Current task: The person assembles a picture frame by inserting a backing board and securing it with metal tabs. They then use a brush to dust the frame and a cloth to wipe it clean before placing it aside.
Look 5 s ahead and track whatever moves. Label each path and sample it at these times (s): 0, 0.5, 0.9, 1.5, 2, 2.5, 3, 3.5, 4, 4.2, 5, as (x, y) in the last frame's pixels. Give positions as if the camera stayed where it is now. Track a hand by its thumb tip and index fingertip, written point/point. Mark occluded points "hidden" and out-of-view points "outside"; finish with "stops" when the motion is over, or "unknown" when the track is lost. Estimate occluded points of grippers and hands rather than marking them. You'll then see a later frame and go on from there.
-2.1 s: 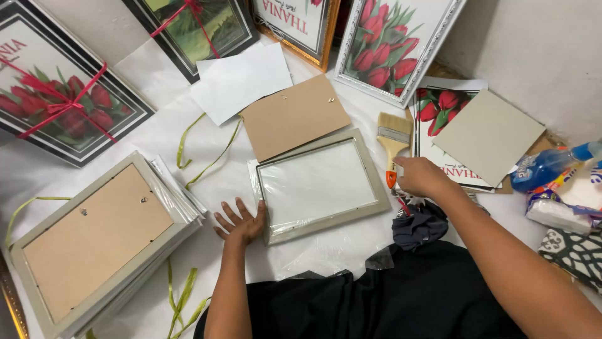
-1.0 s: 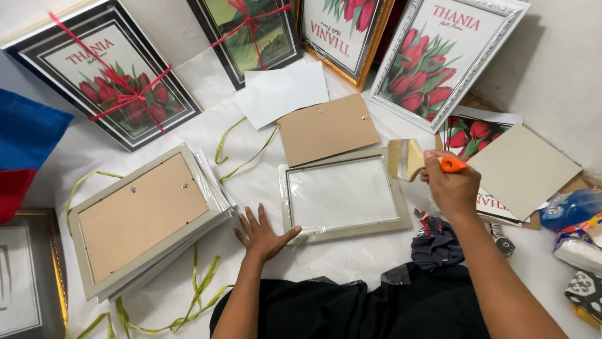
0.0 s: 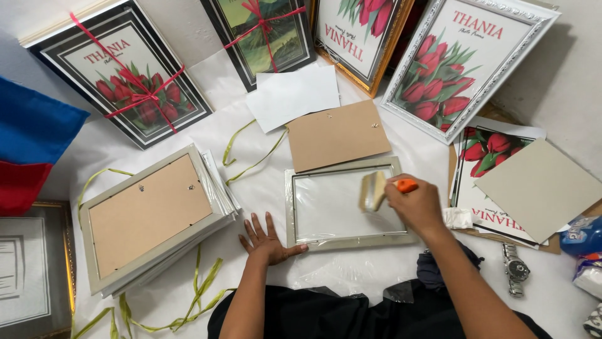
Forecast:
paintbrush with orange-tipped handle: (380, 190) (383, 201) (322, 216) (346, 202) (392, 192) (379, 198) (320, 199) (404, 172) (422, 167) (437, 163) (438, 172)
white tissue: (457, 218) (457, 218) (457, 218) (457, 218) (457, 218) (457, 218) (457, 218) (457, 218) (457, 218) (460, 216) (468, 208)
right hand: (388, 191)/(386, 186) (392, 193)/(392, 195) (335, 223)/(328, 211) (358, 203)/(354, 196) (400, 186)/(400, 187) (388, 191)/(390, 190) (328, 195)/(328, 191) (412, 163)/(415, 167) (434, 173)/(432, 161) (433, 183)/(428, 174) (470, 213)/(472, 204)

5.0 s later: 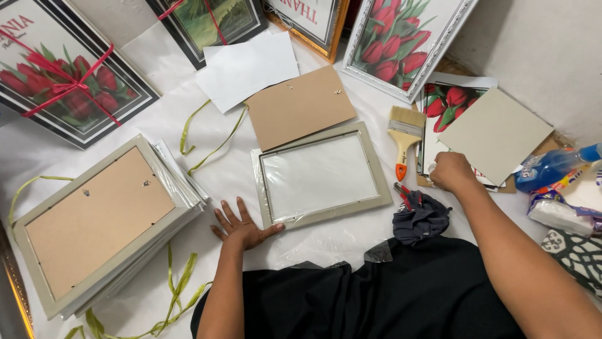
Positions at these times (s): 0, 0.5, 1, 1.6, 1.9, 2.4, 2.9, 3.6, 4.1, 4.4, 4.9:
white tissue: (433, 169) (354, 180) (286, 203) (286, 203) (274, 162) (334, 169) (400, 182) (396, 199) stops
tulip print sheet with grey back: (444, 132) (444, 132) (444, 132) (444, 132) (444, 132) (444, 132) (444, 132) (444, 132) (449, 149) stops
left hand: (283, 224)/(239, 199) (283, 222)/(239, 198) (283, 224)/(240, 198) (284, 225)/(242, 199) (284, 226)/(241, 201) (283, 225)/(240, 199) (281, 221)/(239, 198) (276, 211)/(239, 197) (278, 217)/(241, 199) stops
right hand: (435, 173)/(436, 164) (364, 179)/(363, 177) (282, 223)/(291, 208) (275, 228)/(293, 211) (268, 184)/(282, 168) (332, 187)/(341, 175) (398, 200)/(398, 183) (438, 180)/(442, 161) (429, 186)/(438, 165) (442, 179)/(442, 178) (445, 190)/(445, 189)

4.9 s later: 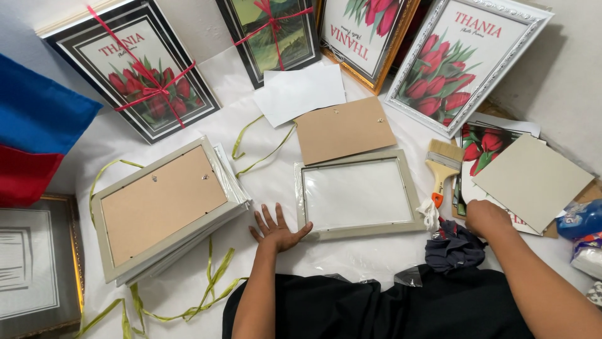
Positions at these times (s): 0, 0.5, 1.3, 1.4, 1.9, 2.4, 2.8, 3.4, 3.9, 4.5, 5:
tulip print sheet with grey back: (485, 177) (516, 175) (420, 165) (378, 176) (361, 172) (357, 179) (355, 183) (355, 186) (355, 190) stops
left hand: (311, 226)/(276, 206) (311, 226)/(277, 205) (311, 210)/(272, 193) (310, 187)/(290, 177) (313, 181)/(315, 181) (313, 195)/(311, 193) (310, 198)/(305, 192) (309, 202)/(305, 198) (307, 205)/(300, 198) (309, 207)/(295, 206) (306, 209)/(290, 207)
right hand: (477, 222)/(477, 222) (523, 186)/(522, 201) (473, 135)/(462, 147) (448, 140)/(437, 147) (412, 166)/(418, 157) (407, 188)/(408, 178) (410, 185)/(409, 177) (401, 193)/(409, 183) (399, 199)/(408, 188) (400, 199)/(416, 186) (401, 200)/(416, 186)

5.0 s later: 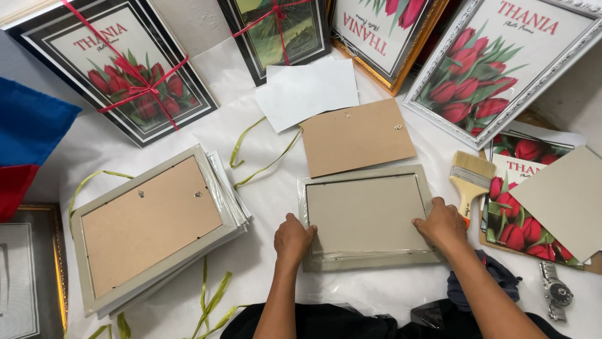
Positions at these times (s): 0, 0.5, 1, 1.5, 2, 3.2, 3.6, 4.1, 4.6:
clear plastic sheet: (384, 296) (384, 296) (384, 296) (384, 296) (384, 296) (384, 296) (377, 288) (375, 258) (366, 231)
left hand: (312, 229)/(294, 225) (317, 234)/(296, 225) (318, 236)/(297, 225) (319, 237)/(297, 225) (318, 236)/(297, 225) (358, 286)/(347, 276) (353, 294)/(351, 288) (332, 267)/(332, 262) (327, 227)/(324, 221)
right hand: (418, 221)/(435, 203) (418, 222)/(435, 205) (418, 221)/(435, 205) (418, 222)/(434, 205) (419, 223)/(435, 205) (390, 258)/(395, 259) (408, 301)/(406, 296) (416, 244)/(409, 240) (404, 215)/(401, 209)

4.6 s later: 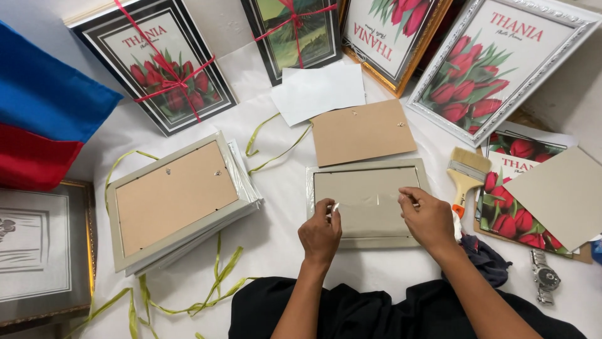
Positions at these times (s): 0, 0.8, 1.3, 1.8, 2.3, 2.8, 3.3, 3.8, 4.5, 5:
tulip print sheet with grey back: (367, 201) (367, 201) (367, 201) (367, 201) (368, 218) (367, 229) (370, 231) (374, 226) (378, 222) (374, 227)
clear plastic sheet: (369, 213) (371, 203) (372, 202) (370, 204) (368, 219) (367, 228) (368, 229) (370, 224) stops
grey picture frame: (368, 203) (368, 203) (368, 203) (371, 205) (370, 221) (368, 228) (369, 228) (371, 222) (372, 223) (372, 234)
left hand: (333, 208)/(331, 203) (352, 213)/(335, 187) (380, 253)/(353, 225) (336, 220)/(316, 207) (332, 245)/(304, 231) (338, 262)/(304, 239) (337, 249)/(311, 227) (357, 259)/(334, 234) (362, 246)/(334, 221) (366, 238)/(338, 213)
right hand: (404, 199)/(401, 195) (412, 189)/(409, 177) (388, 235)/(393, 222) (417, 217)/(427, 201) (412, 241)/(430, 218) (404, 254)/(423, 218) (401, 250)/(411, 227) (386, 263)/(398, 238) (377, 242)/(394, 218) (370, 238)/(389, 214)

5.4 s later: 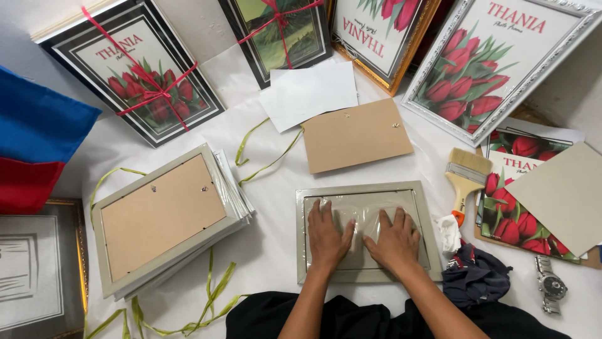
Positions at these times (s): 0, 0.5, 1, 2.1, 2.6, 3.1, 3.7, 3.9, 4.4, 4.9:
clear plastic sheet: (362, 226) (363, 223) (361, 263) stops
brown backing board: (357, 135) (359, 135) (347, 187) (375, 263) (372, 264) (373, 262) (371, 261) (371, 259) (375, 246) (357, 242)
left hand: (353, 222)/(330, 202) (327, 158)/(333, 166) (299, 225)/(301, 234) (344, 299)/(341, 319) (342, 298)/(340, 319) (341, 298)/(342, 324) (356, 304)/(340, 316) (359, 304)/(354, 276) (341, 266)/(355, 250) (318, 272)/(337, 252)
right hand: (366, 238)/(383, 213) (364, 235)/(383, 209) (423, 180)/(410, 186) (415, 245)/(437, 227) (410, 245)/(431, 228) (408, 246)/(429, 227) (409, 242)/(428, 226) (410, 243)/(429, 228) (446, 237)/(444, 230) (420, 218)/(436, 217)

